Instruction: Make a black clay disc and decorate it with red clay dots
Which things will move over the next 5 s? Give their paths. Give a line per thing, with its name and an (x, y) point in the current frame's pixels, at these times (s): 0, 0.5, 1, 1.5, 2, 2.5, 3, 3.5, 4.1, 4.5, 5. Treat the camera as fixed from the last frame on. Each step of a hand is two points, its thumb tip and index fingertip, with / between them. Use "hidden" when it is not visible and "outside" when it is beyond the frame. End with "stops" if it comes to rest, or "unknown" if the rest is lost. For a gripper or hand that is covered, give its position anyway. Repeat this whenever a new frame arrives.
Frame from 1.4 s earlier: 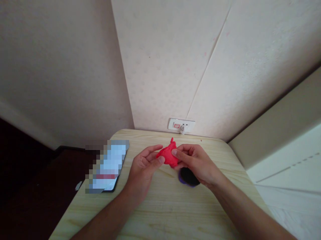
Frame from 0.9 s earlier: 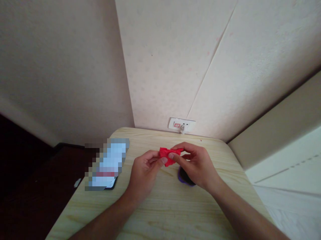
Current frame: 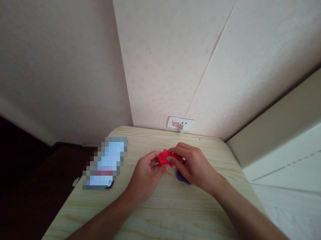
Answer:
red clay lump: (165, 158) (163, 154) (164, 157) (166, 159) (168, 153) (164, 149) (166, 152) (169, 159) (171, 179) (162, 163) (166, 163)
black clay disc with purple base: (184, 175) (184, 175) (184, 175) (184, 175) (184, 175) (184, 175) (184, 175) (184, 175) (184, 175) (184, 175) (178, 164)
left hand: (173, 165)/(170, 160) (165, 155)/(161, 149) (165, 156)/(161, 151) (167, 159)/(165, 154) (170, 159)/(171, 153) (165, 152)/(168, 152) (164, 155)/(170, 154) (169, 158)/(172, 155) (170, 163)/(177, 162) (162, 149)/(162, 153) (170, 162)/(168, 155)
right hand: (169, 157)/(166, 159) (170, 161)/(168, 147) (170, 150)/(173, 150) (166, 162)/(166, 162) (169, 149)/(168, 152) (167, 152)/(172, 138) (170, 154)/(168, 146) (168, 174)/(166, 164) (169, 186)/(172, 189) (182, 186)/(187, 152) (170, 176)/(171, 151)

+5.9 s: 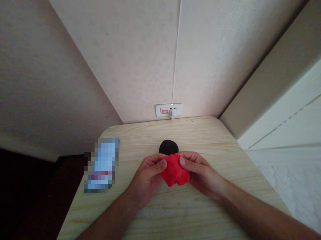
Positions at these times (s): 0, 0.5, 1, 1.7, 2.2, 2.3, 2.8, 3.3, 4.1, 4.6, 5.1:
red clay lump: (174, 170) (171, 161) (173, 162) (174, 164) (172, 161) (171, 156) (178, 161) (176, 166) (176, 166) (173, 165) (168, 162)
left hand: (169, 161)/(172, 162) (169, 158)/(169, 156) (173, 168)/(170, 153) (171, 163)/(171, 162) (167, 158)/(173, 158) (168, 158)/(169, 156) (171, 170)/(171, 161) (177, 170)/(174, 160) (175, 170)/(174, 150) (175, 166)/(175, 157) (169, 158)/(167, 155)
right hand: (178, 158)/(175, 167) (174, 166)/(170, 151) (179, 158)/(179, 168) (173, 175)/(173, 164) (180, 158)/(180, 144) (181, 158)/(185, 145) (176, 171)/(172, 155) (174, 173)/(177, 157) (183, 158)/(182, 164) (180, 169)/(180, 161) (170, 177)/(174, 158)

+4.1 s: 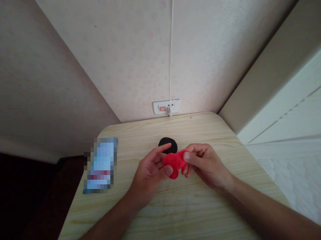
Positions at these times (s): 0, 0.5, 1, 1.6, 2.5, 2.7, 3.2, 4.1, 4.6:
red clay lump: (175, 163) (172, 163) (166, 160) (169, 162) (170, 167) (171, 173) (170, 177) (170, 164) (169, 155)
left hand: (174, 167)/(172, 147) (173, 163)/(174, 155) (168, 156)/(165, 153) (171, 161)/(164, 166) (174, 169)/(174, 166) (173, 170)/(174, 175) (170, 171)/(167, 187) (168, 163)/(171, 159) (170, 161)/(167, 150)
right hand: (181, 155)/(181, 161) (179, 166)/(179, 158) (169, 175)/(172, 156) (173, 172)/(172, 159) (178, 181)/(170, 155) (176, 190)/(167, 163) (176, 182)/(172, 172) (178, 163)/(176, 156) (177, 161)/(175, 146)

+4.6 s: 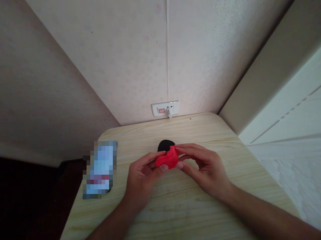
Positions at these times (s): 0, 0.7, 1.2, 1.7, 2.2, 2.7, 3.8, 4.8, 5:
red clay lump: (168, 159) (176, 163) (173, 162) (173, 168) (168, 162) (174, 170) (167, 166) (170, 184) (169, 181)
left hand: (170, 165)/(166, 153) (175, 170)/(167, 154) (176, 171)/(172, 157) (176, 175)/(176, 170) (178, 170)/(173, 162) (174, 172)/(178, 170) (176, 171)/(172, 157) (177, 190)/(173, 185) (183, 184)/(178, 179)
right hand: (177, 165)/(174, 150) (174, 174)/(171, 160) (174, 171)/(174, 157) (172, 172)/(173, 167) (173, 170)/(175, 165) (179, 162)/(178, 168) (172, 182)/(167, 159) (170, 189)/(165, 181) (172, 181)/(167, 175)

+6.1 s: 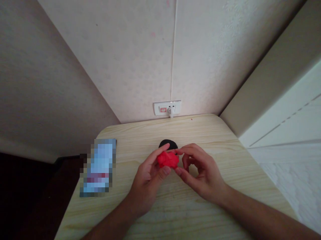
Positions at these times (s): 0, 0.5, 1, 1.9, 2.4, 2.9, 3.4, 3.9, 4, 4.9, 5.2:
red clay lump: (168, 160) (171, 161) (173, 161) (173, 166) (165, 164) (170, 171) (168, 170) (165, 172) (163, 172) (159, 168) (155, 163)
tiny red clay dot: hidden hidden hidden hidden hidden hidden hidden hidden hidden (182, 152) (183, 144)
left hand: (171, 166)/(169, 146) (171, 164)/(171, 152) (173, 171)/(165, 150) (173, 171)/(176, 158) (172, 171)/(168, 156) (172, 172)/(174, 163) (171, 170)/(172, 163) (169, 174)/(173, 164) (169, 173)/(172, 164) (166, 168)/(167, 161) (162, 162)/(162, 155)
right hand: (176, 170)/(174, 153) (176, 169)/(173, 157) (179, 170)/(177, 159) (177, 171)/(179, 168) (179, 168)/(175, 163) (176, 169)/(173, 167) (174, 171)/(174, 169) (175, 171)/(176, 172) (176, 171)/(172, 159) (184, 154)/(181, 155) (184, 148)/(182, 147)

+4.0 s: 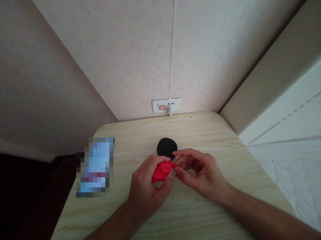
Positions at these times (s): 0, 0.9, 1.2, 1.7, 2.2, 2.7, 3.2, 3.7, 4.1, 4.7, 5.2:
red clay lump: (162, 171) (158, 167) (154, 162) (151, 158) (155, 160) (155, 159) (155, 159) (155, 160) (158, 165) (159, 166) (155, 161)
tiny red clay dot: hidden (181, 150) (183, 143) (180, 146) (171, 141) (172, 141) (174, 143) (173, 145) hidden hidden hidden
left hand: (168, 172)/(171, 163) (165, 167)/(166, 159) (160, 161)/(161, 153) (157, 156)/(158, 150) (160, 159)/(161, 152) (161, 158)/(162, 152) (161, 157)/(162, 152) (161, 159)/(162, 151) (163, 165)/(164, 156) (164, 167)/(165, 157) (160, 161)/(160, 152)
right hand: (175, 170)/(172, 157) (183, 152)/(181, 153) (184, 146)/(181, 145) (180, 149)/(180, 149) (174, 143)/(173, 144) (177, 147)/(169, 143) (179, 148)/(172, 146) (176, 147)/(174, 148) (176, 157)/(173, 160) (172, 164)/(171, 162) (180, 143)/(177, 143)

